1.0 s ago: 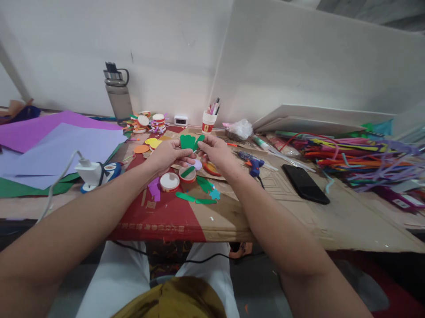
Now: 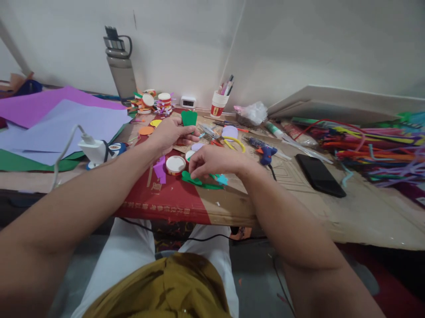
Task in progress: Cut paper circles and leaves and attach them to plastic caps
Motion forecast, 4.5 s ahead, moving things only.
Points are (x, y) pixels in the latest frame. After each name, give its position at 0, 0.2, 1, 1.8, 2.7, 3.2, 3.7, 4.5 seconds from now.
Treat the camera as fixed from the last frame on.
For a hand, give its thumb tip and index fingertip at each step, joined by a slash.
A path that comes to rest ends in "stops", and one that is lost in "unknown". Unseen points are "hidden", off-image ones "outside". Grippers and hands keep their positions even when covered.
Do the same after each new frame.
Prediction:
bunch of green paper leaves: (189, 118) (190, 119) (198, 124) (199, 124) (200, 127) (193, 125) (192, 124) (199, 125)
left hand: (197, 128)/(195, 128) (197, 129)/(195, 129) (206, 133)/(204, 134) (201, 129)/(200, 132) (204, 136)/(204, 137) (201, 131)/(197, 133) (198, 129)/(190, 134) (202, 129)/(199, 135)
right hand: (195, 178)/(196, 178) (193, 168)/(197, 170) (202, 126)/(203, 129) (203, 125)/(204, 128) (203, 122)/(210, 126) (202, 129)/(208, 131) (181, 177)/(185, 176) (203, 125)/(204, 129)

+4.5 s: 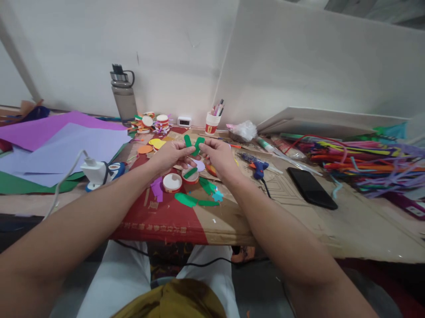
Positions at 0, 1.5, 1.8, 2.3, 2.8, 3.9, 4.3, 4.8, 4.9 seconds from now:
bunch of green paper leaves: (195, 145) (197, 145) (181, 139) (185, 140) (188, 142) (205, 173) (207, 187) stops
left hand: (198, 149)/(196, 154) (200, 149)/(197, 154) (189, 142)/(191, 144) (193, 145)/(189, 150) (193, 144)/(190, 147) (192, 136)/(190, 147) (195, 147)/(191, 154) (198, 154)/(193, 158) (198, 158)/(194, 161)
right hand: (198, 145)/(200, 148) (200, 146)/(200, 147) (195, 166)/(198, 168) (188, 201)/(185, 202) (198, 157)/(200, 159) (209, 171)/(211, 173) (208, 183)/(211, 183) (197, 169)/(197, 169) (199, 170)/(198, 172)

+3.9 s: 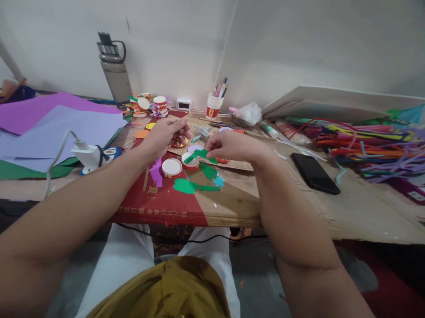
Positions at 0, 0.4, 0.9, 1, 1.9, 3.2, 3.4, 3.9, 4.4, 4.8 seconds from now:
bunch of green paper leaves: (205, 156) (207, 171) stops
single green paper leaf: (191, 158) (191, 158) (191, 158) (190, 158) (191, 121) (191, 124) (192, 126) (197, 124) stops
left hand: (190, 117)/(188, 130) (194, 130)/(190, 138) (197, 137)/(192, 142) (198, 142)/(193, 145) (195, 128)/(188, 133) (195, 132)/(187, 136) (197, 135)/(189, 138) (194, 129)/(188, 132) (196, 132)/(190, 138) (196, 131)/(191, 139)
right hand: (209, 156)/(210, 157) (207, 168)/(210, 168) (196, 154)/(196, 154) (198, 155)/(198, 157) (194, 132)/(199, 139) (192, 135)/(194, 131) (193, 137)/(196, 135) (194, 130)/(196, 129) (196, 128)/(197, 132) (197, 129)/(199, 131)

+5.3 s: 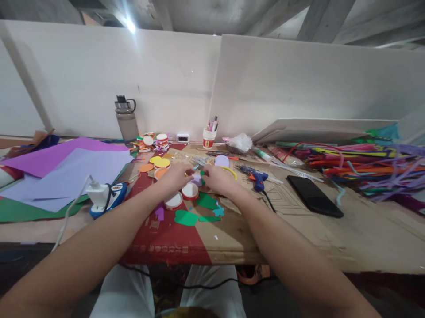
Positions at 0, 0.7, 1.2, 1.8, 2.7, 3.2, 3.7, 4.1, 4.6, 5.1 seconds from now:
single green paper leaf: (203, 178) (201, 173) (207, 160) (204, 157) (205, 162) (202, 178) stops
yellow and lavender paper circle: (196, 178) (196, 178) (197, 170) (191, 163) (189, 169) (189, 165) (182, 164) (180, 163) (171, 155) (179, 163)
blue hot glue gun: (257, 177) (257, 177) (257, 177) (257, 177) (257, 177) (257, 177) (251, 173) (240, 157) (223, 132) (208, 152)
left hand: (193, 177)/(196, 176) (191, 181)/(196, 175) (197, 168)/(194, 169) (193, 157)/(196, 155) (189, 159)/(194, 161) (192, 162)/(191, 160) (185, 162)/(187, 158) (184, 159)/(185, 156) (174, 152)/(174, 150) (182, 161)/(185, 158)
right hand: (206, 178)/(204, 179) (203, 173)/(204, 175) (206, 158)/(208, 161) (203, 154)/(207, 157) (207, 160)/(208, 165) (210, 161)/(210, 163) (247, 174)/(255, 177) unknown

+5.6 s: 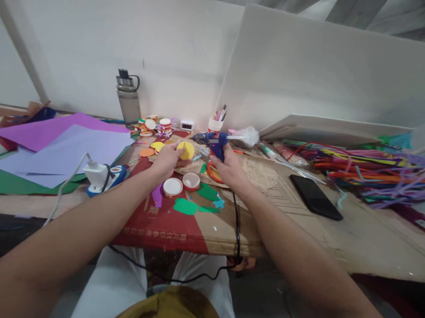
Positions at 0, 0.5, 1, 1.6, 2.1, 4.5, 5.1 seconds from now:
blue hot glue gun: (214, 141) (212, 144) (211, 144) (213, 143) (218, 140) (261, 170) (261, 170)
left hand: (187, 150)/(190, 146) (186, 149)/(189, 146) (186, 149)/(189, 146) (186, 148)/(189, 144) (185, 148)/(188, 145) (181, 148)/(182, 142) (182, 149)/(184, 144)
right hand: (211, 155)/(210, 142) (210, 157)/(208, 143) (209, 158)/(207, 143) (210, 157)/(209, 143) (213, 154)/(213, 141) (206, 160)/(204, 157) (206, 169)/(202, 164)

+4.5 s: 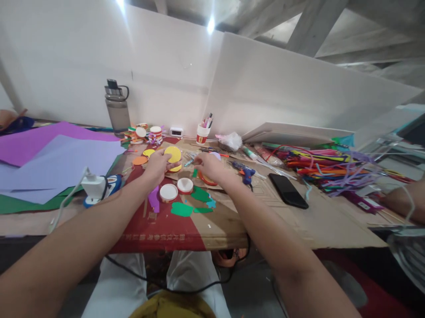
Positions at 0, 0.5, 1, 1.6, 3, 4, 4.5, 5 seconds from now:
single green paper leaf: (195, 172) (195, 172) (195, 172) (194, 172) (195, 160) (189, 153) stops
yellow and lavender paper circle: (173, 155) (174, 155) (177, 157) (179, 158) (186, 165) (183, 163) stops
left hand: (175, 156)/(176, 150) (176, 157)/(178, 152) (178, 157)/(181, 153) (180, 160)/(183, 155) (187, 166)/(191, 160) (187, 159)/(187, 158) stops
right hand: (198, 166)/(196, 163) (198, 174)/(194, 169) (198, 175)/(195, 169) (196, 173)/(195, 171) (193, 162)/(193, 156) (188, 157)/(190, 158) stops

